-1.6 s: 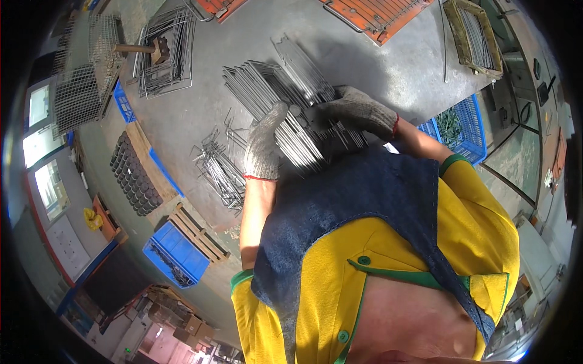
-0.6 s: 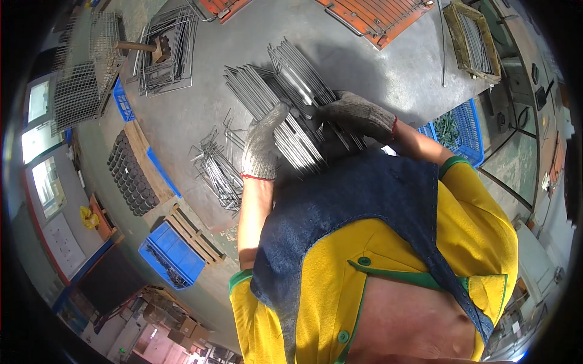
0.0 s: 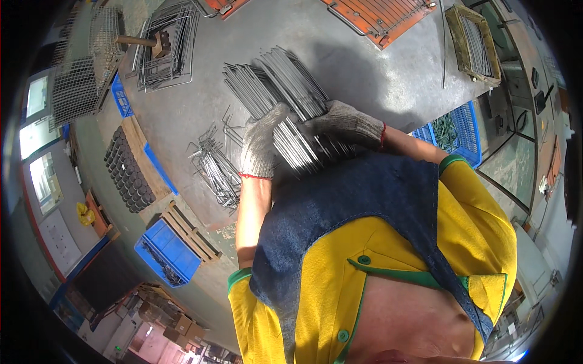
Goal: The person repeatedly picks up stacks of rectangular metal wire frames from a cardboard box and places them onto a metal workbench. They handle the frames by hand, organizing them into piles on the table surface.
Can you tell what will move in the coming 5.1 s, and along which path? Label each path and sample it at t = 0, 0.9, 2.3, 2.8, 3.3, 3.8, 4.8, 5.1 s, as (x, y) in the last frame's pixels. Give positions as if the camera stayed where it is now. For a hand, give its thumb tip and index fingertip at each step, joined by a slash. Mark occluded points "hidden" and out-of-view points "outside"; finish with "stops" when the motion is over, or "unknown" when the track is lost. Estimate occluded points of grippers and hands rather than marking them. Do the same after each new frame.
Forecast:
left hand: (279, 108)/(281, 107) (275, 112)/(276, 109) (274, 116)/(277, 108) (276, 115)/(279, 108) (275, 116)/(270, 111) (272, 116)/(272, 111) (270, 118)/(271, 113) (265, 118)/(269, 112)
right hand: (306, 129)/(306, 126) (309, 122)/(314, 128) (313, 115)/(309, 127) (310, 117)/(308, 130) (309, 121)/(310, 132) (312, 120)/(307, 127) (302, 122)/(301, 135) (307, 117)/(306, 130)

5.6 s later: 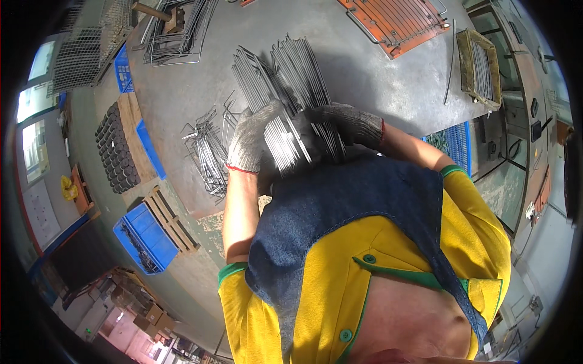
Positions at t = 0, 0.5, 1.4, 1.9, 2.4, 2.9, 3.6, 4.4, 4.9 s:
left hand: (272, 116)/(273, 104) (272, 119)/(276, 103) (271, 116)/(269, 106) (262, 102)/(279, 103) (276, 107)/(271, 105) (278, 108)/(270, 108) (271, 106)/(269, 104) (268, 115)/(266, 108) (276, 112)/(271, 106)
right hand: (307, 116)/(305, 125) (316, 107)/(301, 120) (309, 110)/(300, 119) (311, 101)/(300, 119) (306, 103)/(296, 118) (307, 105)/(298, 119) (308, 103)/(297, 118) (308, 104)/(291, 121) (304, 104)/(295, 110)

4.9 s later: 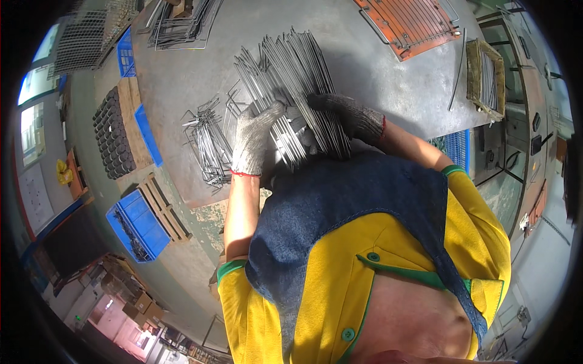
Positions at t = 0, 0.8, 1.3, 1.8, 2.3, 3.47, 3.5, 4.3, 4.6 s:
left hand: (283, 105)/(277, 98) (283, 112)/(275, 98) (273, 111)/(274, 100) (270, 111)/(274, 102) (275, 114)/(275, 106) (273, 113)/(272, 115) (273, 115)/(271, 115) (262, 78)/(286, 80) (244, 58)/(278, 50)
right hand: (311, 98)/(301, 104) (313, 96)/(301, 102) (312, 96)/(299, 106) (312, 103)/(300, 103) (313, 100)/(302, 105) (306, 101)/(294, 110) (304, 102)/(294, 111) (295, 101)/(280, 115) (296, 113)/(281, 134)

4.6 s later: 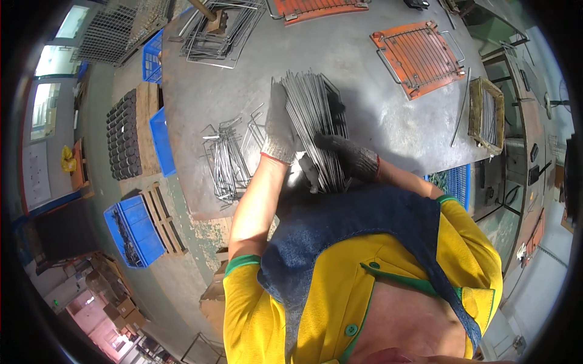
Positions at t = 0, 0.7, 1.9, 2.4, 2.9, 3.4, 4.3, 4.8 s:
stack of rectangular metal wire frames: (315, 127) (298, 103) (209, 31) (211, 34) (211, 34) (211, 34) hidden hidden
left hand: (277, 84)/(307, 82) (229, 125)/(267, 132) (175, 66)/(185, 65) (197, 219)/(201, 216) (303, 278)/(310, 276) (305, 309)/(308, 306) (281, 331)/(283, 326) (290, 297)/(291, 295)
right hand: (319, 140)/(302, 157) (305, 145)/(296, 144) (236, 10)/(225, 11) (319, 156)/(311, 148) (301, 206)/(297, 202) (266, 283)/(264, 281) (227, 299)/(219, 289) (227, 295)/(225, 288)

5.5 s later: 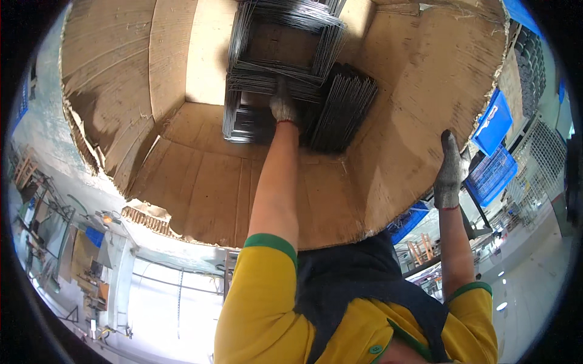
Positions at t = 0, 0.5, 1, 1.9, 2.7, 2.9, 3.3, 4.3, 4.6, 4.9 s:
stack of rectangular metal wire frames: (269, 111) (274, 110) (276, 114) (279, 112) (258, 155) (250, 179) (344, 317) (423, 346) (415, 339) (415, 328)
left hand: (279, 77)/(287, 85) (282, 86)/(282, 85) (281, 90)/(280, 90) (286, 85)/(285, 85) (244, 157)/(255, 147) (238, 206)/(247, 191) (340, 306)/(342, 284) (397, 334)/(395, 330) (396, 330)/(395, 329) (404, 322)/(402, 320)
right hand: (446, 134)/(451, 127) (440, 138)/(444, 131) (438, 139)/(442, 132) (440, 141)/(444, 134) (437, 136)/(441, 126) (440, 133)/(443, 123) (452, 148)/(466, 122) (446, 324)/(447, 327) (426, 324)/(433, 318) (418, 319)/(424, 312)

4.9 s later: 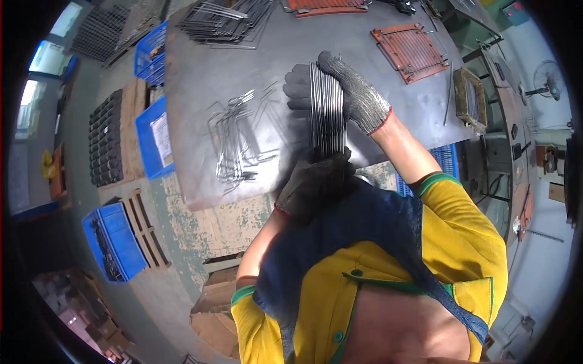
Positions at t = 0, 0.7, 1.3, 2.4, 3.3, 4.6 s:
stack of rectangular metal wire frames: (328, 114) (332, 91) (333, 93) (343, 93) stops
left hand: (342, 159)/(347, 160) (341, 115)/(347, 117) (339, 119)/(338, 120) (349, 116)/(350, 114) (345, 117)/(346, 112) (341, 114)/(340, 113)
right hand: (327, 55)/(296, 71) (337, 99)/(336, 104) (348, 98)/(341, 104) (347, 96)/(342, 101) (339, 104)/(337, 105) (350, 90)/(345, 111)

